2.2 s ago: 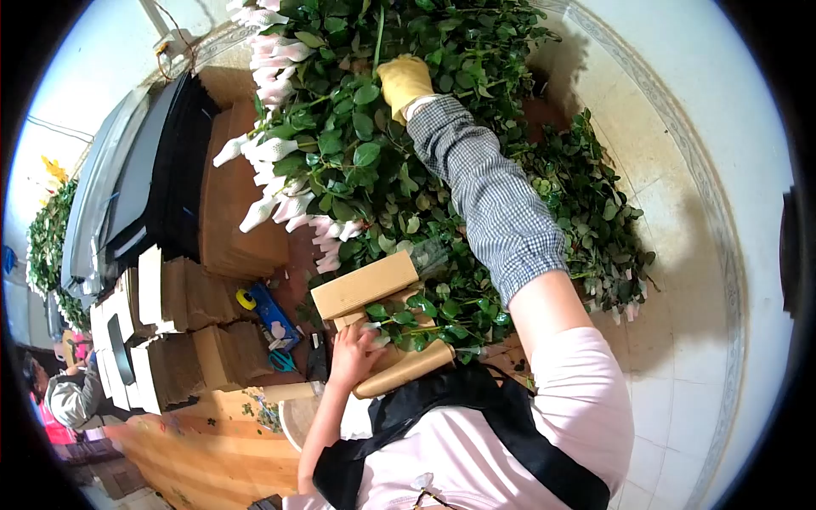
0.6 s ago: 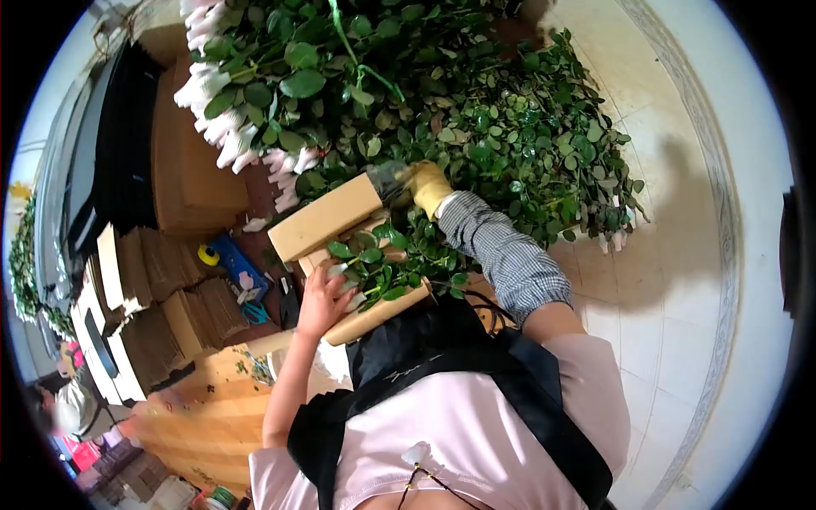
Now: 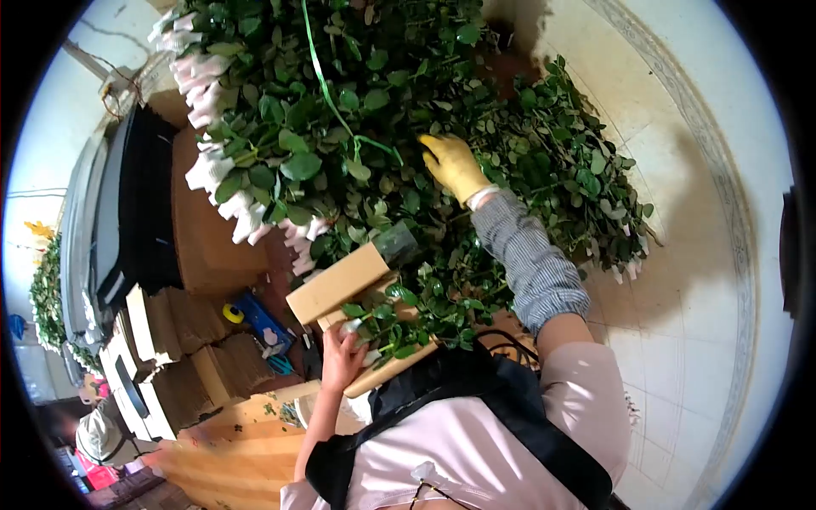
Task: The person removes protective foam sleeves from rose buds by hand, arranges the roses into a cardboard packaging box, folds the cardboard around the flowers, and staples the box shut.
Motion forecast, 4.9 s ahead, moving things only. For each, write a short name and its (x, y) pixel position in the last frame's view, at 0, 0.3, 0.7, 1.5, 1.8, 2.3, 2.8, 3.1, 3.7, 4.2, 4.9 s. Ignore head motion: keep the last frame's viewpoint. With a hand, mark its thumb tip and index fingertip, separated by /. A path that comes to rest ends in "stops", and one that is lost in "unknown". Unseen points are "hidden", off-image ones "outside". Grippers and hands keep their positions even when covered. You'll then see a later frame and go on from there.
green plastic tie ribbon: (347, 130) (347, 130) (352, 165) (333, 114) (301, 69) (301, 69) (304, 92) (308, 96) (346, 109) (605, 155) hidden
long-stemmed rose: hidden (353, 132) (352, 188) (304, 135) (288, 95) stops
right hand: (424, 154)/(419, 135) (364, 121)/(354, 102) (378, 178)/(375, 178) (392, 104)/(370, 86) (314, 114)/(333, 62) (302, 69)/(313, 30) (313, 79)/(309, 81) (454, 181)/(444, 167) (389, 159)/(378, 165) (631, 244)/(618, 207) (552, 93)/(578, 74)

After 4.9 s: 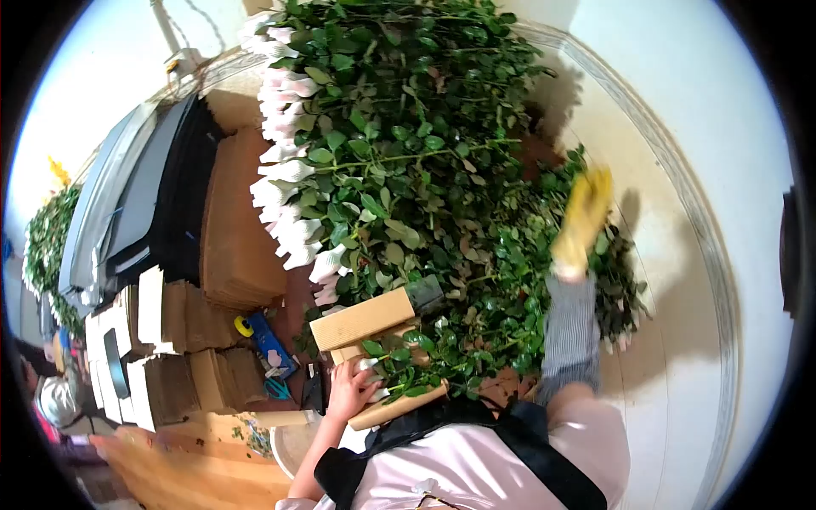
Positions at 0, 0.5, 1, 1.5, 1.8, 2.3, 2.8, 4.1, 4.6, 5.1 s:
bunch of sleeved roses: hidden (384, 23) outside (471, 133) (469, 193) (442, 230) hidden hidden hidden hidden
long-stemmed rose: hidden hidden hidden hidden hidden (440, 208) (471, 236) (452, 333) (420, 354) (426, 355)
long-stemmed rose: hidden hidden hidden hidden hidden hidden hidden (495, 274) (413, 338) (412, 337)
white foam net sleeve: hidden hidden hidden hidden hidden hidden hidden (423, 266) (347, 357) (349, 348)
left hand: (377, 385)/(370, 374) (379, 384)/(372, 373) (378, 384)/(371, 372) (377, 384)/(369, 371) (375, 383)/(368, 372) (374, 384)/(367, 372) (376, 383)/(368, 372) (375, 379)/(362, 357) (371, 382)/(357, 360) (349, 352)/(352, 347)
right hand: (580, 183)/(600, 168) (382, 21)/(375, 8) outside (544, 160)/(522, 131) (511, 192)/(507, 174) (471, 233)/(468, 211) (490, 236)/(488, 225) (521, 280)/(520, 272) (455, 340)/(440, 328) (454, 345)/(441, 327)

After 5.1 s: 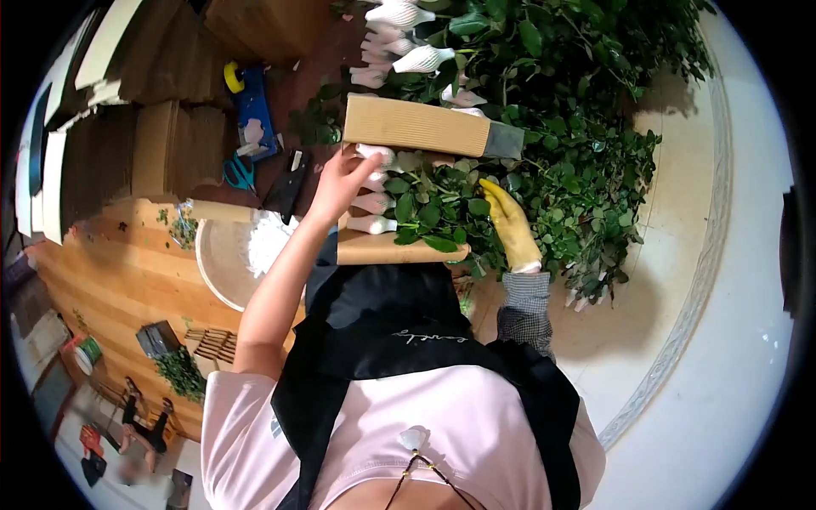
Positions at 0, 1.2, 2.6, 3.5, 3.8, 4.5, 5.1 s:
long-stemmed rose: (453, 178) (459, 175) (452, 167) (452, 167) (456, 169) (466, 164) (457, 166)
white foam net sleeve: (372, 224) (372, 224) (350, 214) hidden hidden hidden hidden
white foam net sleeve: (372, 203) (372, 203) (371, 200) (321, 181) hidden hidden hidden
white foam net sleeve: (375, 180) (375, 180) (375, 180) (331, 177) hidden hidden hidden
white foam net sleeve: (375, 154) (389, 154) (381, 158) (381, 158) (381, 160) (352, 165) hidden
left hand: (378, 160)/(377, 154) (381, 177)/(375, 171) (359, 206)/(348, 207) (338, 178)/(329, 173) (364, 165)/(354, 164) (333, 187)/(323, 186) (348, 196)/(346, 188)
right hand: (483, 211)/(480, 185) (486, 208)/(484, 184) (402, 211)/(409, 204) (419, 184)/(421, 184) (409, 176)/(413, 180) (409, 169)/(417, 170) (391, 228)/(399, 196)

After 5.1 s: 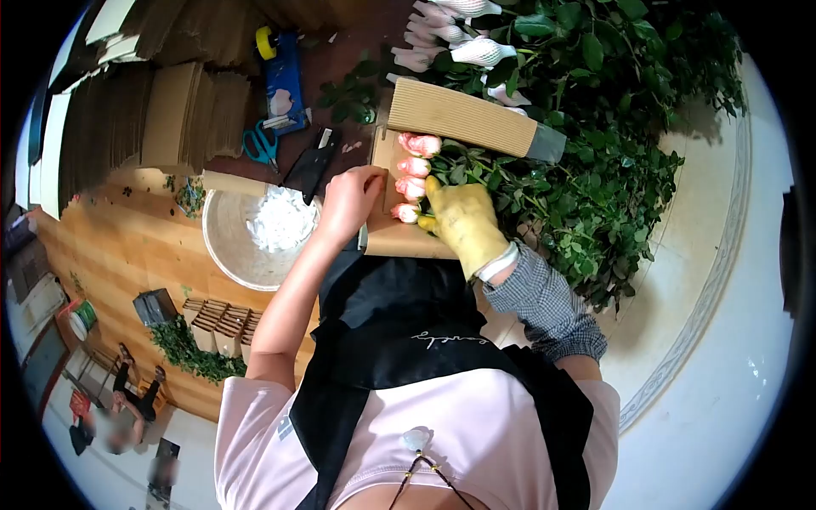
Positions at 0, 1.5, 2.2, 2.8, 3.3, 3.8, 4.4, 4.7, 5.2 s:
corrugated cardboard flower wrapper: (439, 175) (439, 175) (439, 175) (439, 175) (464, 215) (435, 186) (425, 190) (443, 193) (435, 176)
small cardboard insert: hidden hidden hidden hidden hidden hidden (374, 209) (412, 178) (418, 180)
long-stemmed rose: (497, 166) (500, 176) (494, 179) (491, 187) hidden hidden hidden hidden hidden
left hand: (380, 182)/(379, 174) (402, 218)/(396, 203) (409, 172)/(397, 149) (402, 164)/(390, 145) (405, 165)/(394, 146) (209, 129)/(168, 112) (351, 186)/(353, 183) (401, 178)/(384, 184) (419, 246)/(419, 196)
right hand: (422, 220)/(434, 188) (437, 179)/(439, 164) (435, 165)/(431, 144) (450, 208)/(442, 179) (571, 332)/(520, 258) (428, 202)/(420, 149) (420, 181)/(416, 147) (450, 198)/(448, 165) (443, 186)/(436, 156)

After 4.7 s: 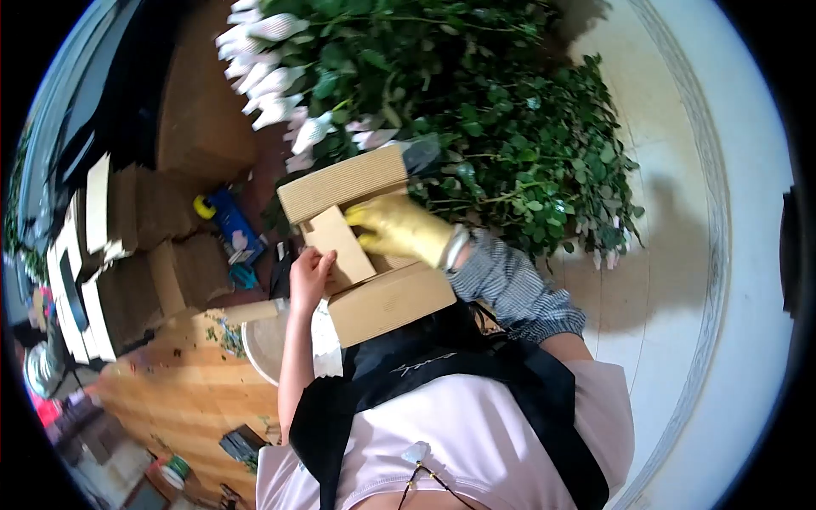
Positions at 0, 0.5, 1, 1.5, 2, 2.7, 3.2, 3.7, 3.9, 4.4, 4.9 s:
long-stemmed rose: hidden hidden (473, 105) (437, 245) (433, 258) (423, 257) (435, 255) (433, 257) stops
long-stemmed rose: hidden hidden hidden hidden hidden (441, 237) (502, 146) (458, 131) (462, 106) hidden hidden
long-stemmed rose: hidden hidden hidden hidden hidden hidden hidden hidden hidden (489, 85) (428, 224)
left hand: (332, 252)/(325, 263) (369, 296)/(345, 258) (366, 296)/(356, 265) (326, 249)/(342, 249) (361, 289)/(358, 271) (355, 286)/(351, 270) (353, 280)/(348, 266) (359, 281)/(353, 270) (357, 281)/(352, 269) (359, 280)/(353, 269) (354, 284)/(346, 265)
right hand: (364, 247)/(349, 224) (365, 240)/(346, 222) (488, 108)/(487, 89) (471, 235)/(451, 228) (479, 161)/(482, 133) (469, 237)/(467, 239) (535, 143)/(527, 133) (474, 121)/(470, 115) (492, 100)/(487, 87) (527, 119)/(527, 89) (453, 215)/(441, 214)

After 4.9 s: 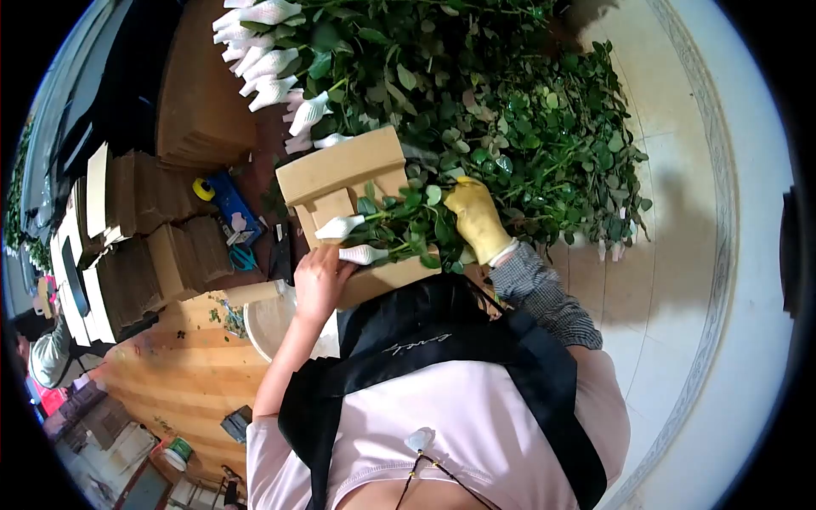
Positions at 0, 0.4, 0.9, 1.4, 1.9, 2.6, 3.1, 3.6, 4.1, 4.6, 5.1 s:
long-stemmed rose: outside outside outside outside outside outside outside outside (404, 8) (438, 187) (432, 190)
long-stemmed rose: (427, 245) (421, 228) hidden hidden hidden hidden hidden hidden hidden hidden hidden
long-stemmed rose: hidden hidden (464, 199) (428, 238) (438, 242) stops
long-stemmed rose: hidden hidden hidden hidden hidden (444, 149) (525, 106) (480, 101) stops
left hand: (350, 267)/(342, 247) (354, 250)/(355, 232) (352, 262)/(347, 238) (338, 229)/(338, 220) (343, 257)/(346, 232) (346, 250)/(347, 231) (333, 246)/(335, 221) (335, 238)/(334, 219) (342, 258)/(339, 226) (351, 253)/(336, 221) (352, 253)/(339, 220)
right hand: (453, 198)/(441, 197) (449, 191)/(442, 171) (465, 200)/(454, 180) (454, 230)/(448, 219) (438, 195)/(432, 177) (461, 153)/(459, 145) (579, 106)/(570, 93) (463, 66)/(466, 53) outside (452, 188)/(451, 188) (446, 182)/(433, 164)

